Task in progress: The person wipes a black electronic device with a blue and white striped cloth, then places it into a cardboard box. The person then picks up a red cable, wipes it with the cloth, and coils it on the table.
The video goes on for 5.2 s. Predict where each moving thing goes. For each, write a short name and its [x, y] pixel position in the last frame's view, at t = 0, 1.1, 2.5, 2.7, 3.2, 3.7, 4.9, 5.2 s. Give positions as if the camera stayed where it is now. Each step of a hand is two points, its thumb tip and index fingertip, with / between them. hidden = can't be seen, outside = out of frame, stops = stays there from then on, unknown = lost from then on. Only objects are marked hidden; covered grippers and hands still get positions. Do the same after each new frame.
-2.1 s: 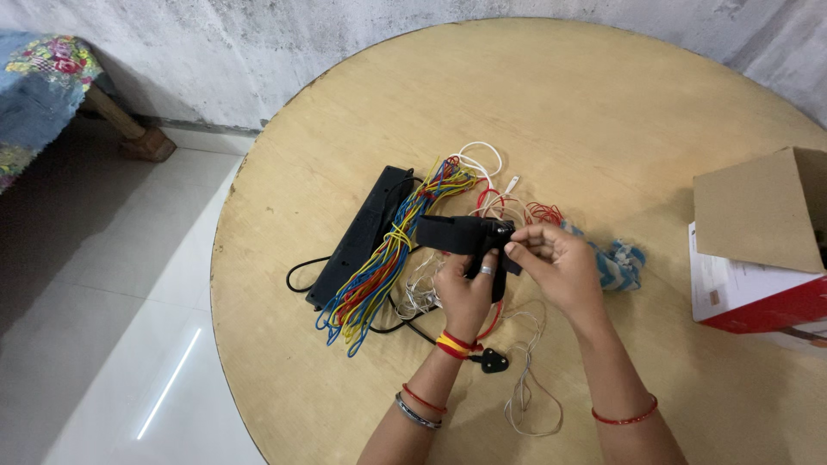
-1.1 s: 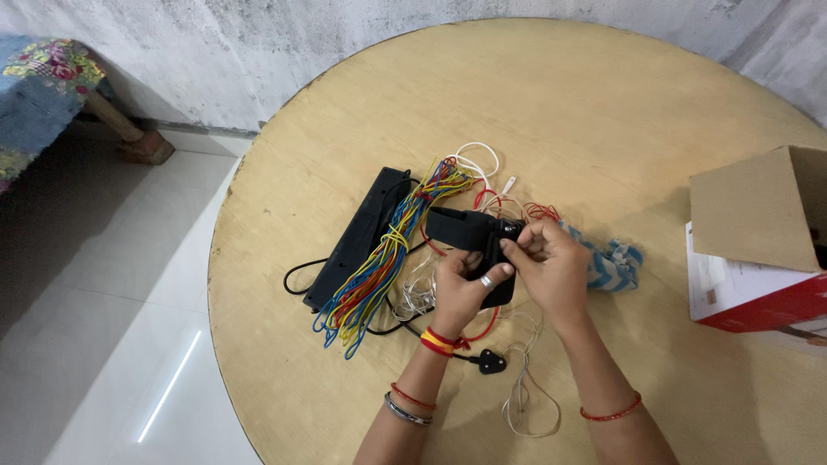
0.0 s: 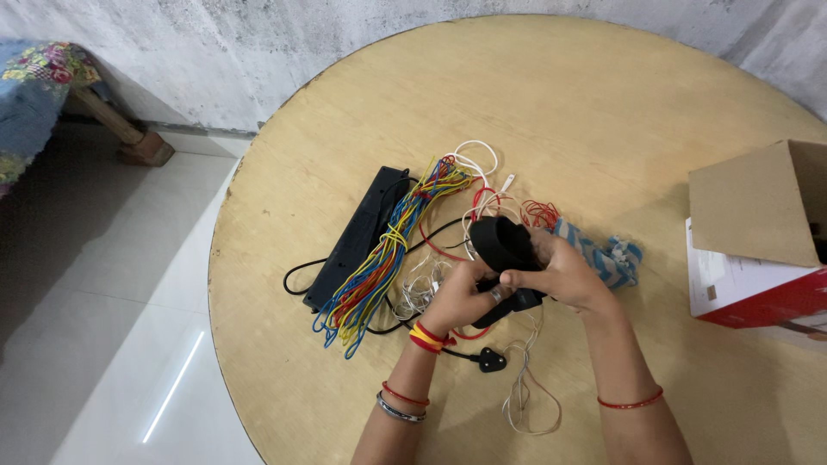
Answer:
black device with strap: [507, 261] [494, 281] [491, 260] [490, 257] [482, 251] [477, 245] [487, 240] [489, 240]
left hand: [510, 291]/[500, 287] [490, 275]/[498, 263] [477, 249]/[484, 242] [474, 244]/[479, 239] [458, 242]/[465, 242] [456, 241]/[469, 237] [481, 259]/[475, 218] [481, 260]/[478, 219]
right hand: [505, 279]/[503, 246] [504, 275]/[493, 256] [505, 263]/[500, 258] [506, 260]/[495, 254] [496, 268]/[485, 249] [490, 273]/[483, 250] [499, 273]/[508, 246] [495, 267]/[506, 240]

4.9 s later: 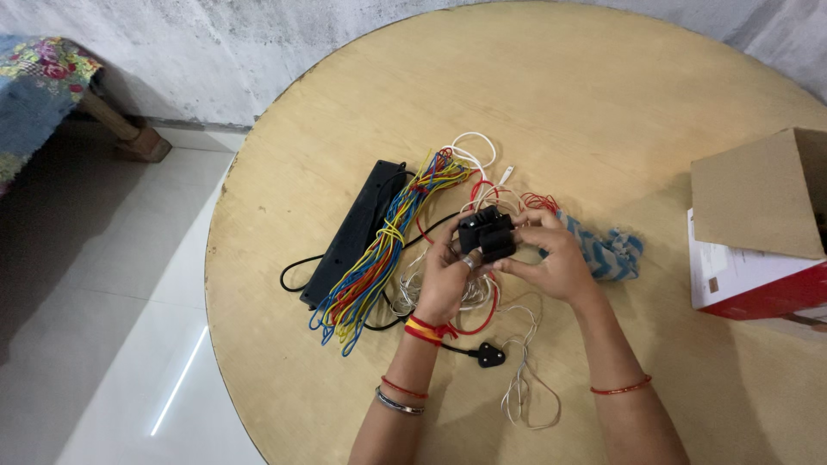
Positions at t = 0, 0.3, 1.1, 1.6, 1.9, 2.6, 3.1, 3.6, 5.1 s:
black device with strap: [486, 235] [488, 235] [494, 249] [481, 244] [463, 240] [500, 223] [521, 244] [606, 260] outside
left hand: [480, 254]/[474, 212] [480, 255]/[476, 213] [482, 242]/[482, 234] [474, 239]/[468, 236] [470, 238]/[453, 233] [476, 240]/[482, 216] [491, 248]/[497, 233] [598, 277]/[597, 248] outside
right hand: [499, 269]/[507, 241] [495, 263]/[505, 234] [496, 257]/[504, 229] [502, 241]/[507, 230] [487, 243]/[492, 231] [482, 241]/[516, 214] [527, 252]/[531, 228] [622, 267]/[613, 245] outside

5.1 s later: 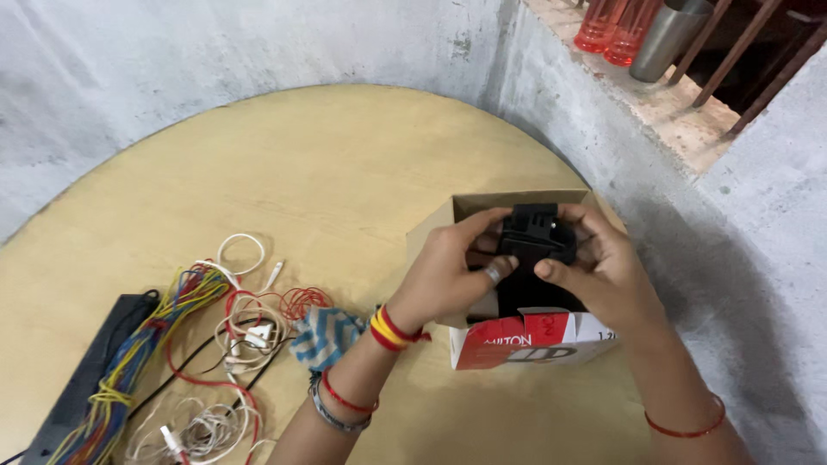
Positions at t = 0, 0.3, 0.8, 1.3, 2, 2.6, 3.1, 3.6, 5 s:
black device with strap: [535, 239] [529, 242] [522, 257] hidden hidden hidden hidden hidden hidden
left hand: [509, 263]/[514, 214] [501, 261]/[512, 220] [488, 250]/[522, 217] [499, 255]/[509, 217] [381, 341]/[384, 278] [216, 440]/[207, 373] outside/[97, 415] outside/[79, 437] outside/[182, 438]
right hand: [539, 265]/[547, 216] [526, 266]/[542, 216] [513, 288]/[529, 217] [520, 270]/[515, 216] [377, 371]/[382, 285] outside/[181, 390] outside/[57, 440] outside outside/[197, 426]

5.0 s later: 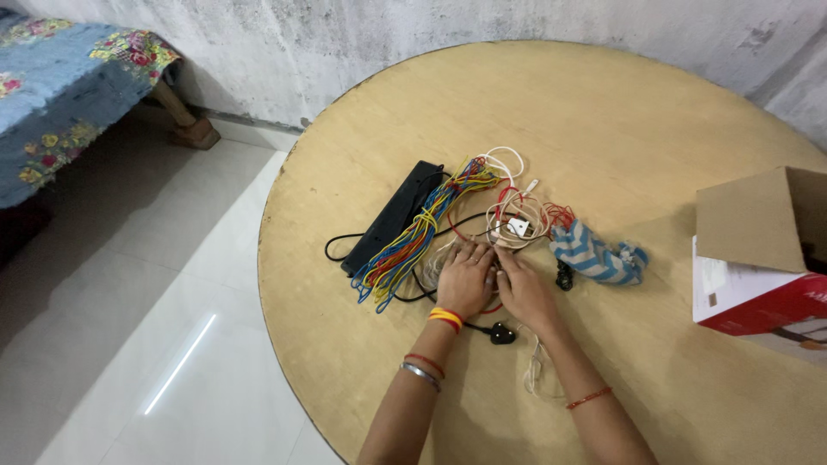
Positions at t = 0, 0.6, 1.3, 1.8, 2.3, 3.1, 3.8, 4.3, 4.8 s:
red cable with white connectors: [492, 307] [492, 307] [505, 302] [534, 234] [554, 236] [548, 185] [563, 192] [568, 212] [576, 193]
left hand: [494, 270]/[491, 246] [495, 267]/[494, 248] [500, 266]/[503, 240] [500, 237]/[501, 216] [515, 246]/[515, 232] [515, 239]/[517, 233] [552, 270]/[536, 239] [487, 262]/[491, 231] [484, 219]/[480, 215]
right hand: [502, 274]/[500, 244] [507, 266]/[509, 261] [513, 262]/[514, 253] [540, 258]/[543, 247] [587, 236]/[580, 228] [532, 252]/[521, 255] [581, 242]/[568, 233] [644, 229]/[637, 226] [668, 233]/[656, 229]

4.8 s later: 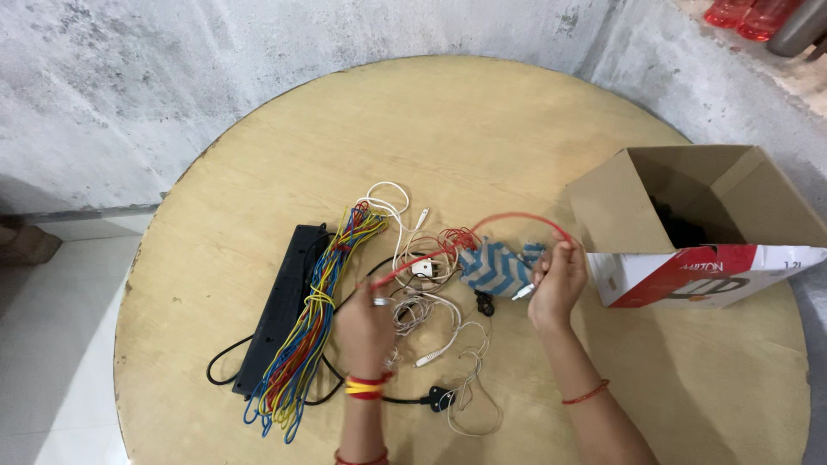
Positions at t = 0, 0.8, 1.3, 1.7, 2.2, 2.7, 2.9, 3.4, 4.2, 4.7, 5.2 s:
red cable with white connectors: [465, 235] [474, 272] [472, 275] [439, 353] [442, 277] [473, 337] [471, 341] [436, 289] [445, 288] [463, 317] [456, 293]
left hand: [383, 285]/[377, 280] [406, 296]/[407, 286] [402, 296]/[406, 308] [401, 280]/[422, 278] [329, 281]/[344, 266] [416, 289]/[423, 284] [418, 284]/[421, 277] [429, 288]/[431, 281] [424, 288]/[429, 278] [425, 287]/[430, 283] [419, 282]/[430, 279]
right hand: [562, 244]/[551, 242] [529, 249]/[529, 255] [568, 238]/[568, 243] [456, 332]/[468, 328] [514, 255]/[521, 266] [529, 243]/[528, 226] [498, 276]/[529, 251] [446, 305]/[448, 287] [468, 282]/[468, 267] [489, 300]/[483, 288] [471, 303]/[449, 261]

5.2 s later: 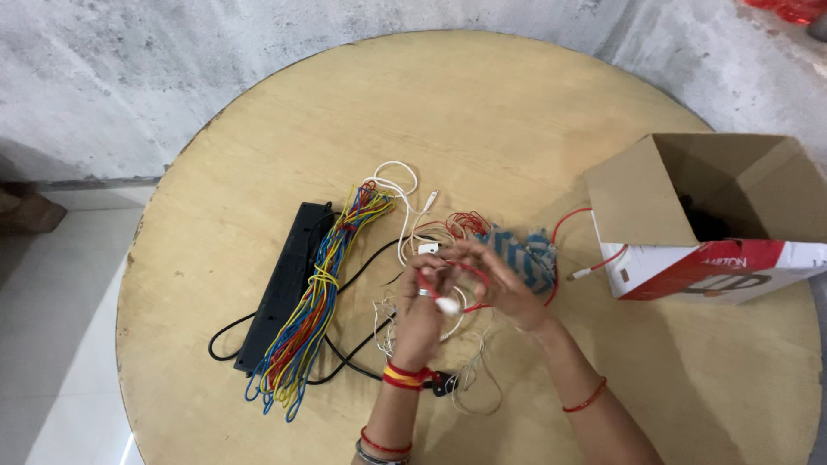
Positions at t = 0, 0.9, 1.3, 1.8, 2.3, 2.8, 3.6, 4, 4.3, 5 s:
red cable with white connectors: [468, 278] [439, 308] [464, 288] [443, 260] [436, 301] [441, 312] [472, 335] [451, 291] [441, 257] [446, 279]
blue and white striped cloth: [522, 256] [522, 256] [522, 256] [522, 256] [522, 256] [516, 281] [462, 278] [538, 270] [547, 280] [475, 302]
left hand: [431, 265]/[442, 262] [336, 271]/[333, 252] [501, 307]/[488, 312] [391, 270]/[400, 281] [402, 261]/[419, 271] [416, 262]/[429, 268] [467, 287]/[469, 301] [414, 269]/[427, 274] [425, 279]/[437, 270] [481, 297]/[467, 309]
right hand: [484, 288]/[461, 245] [518, 249]/[530, 252] [494, 260]/[505, 262] [557, 237]/[564, 240] [547, 228]/[569, 224] [514, 263]/[513, 246] [473, 280]/[477, 267] [554, 243]/[552, 243] [549, 247]/[550, 248] [493, 277]/[501, 271]

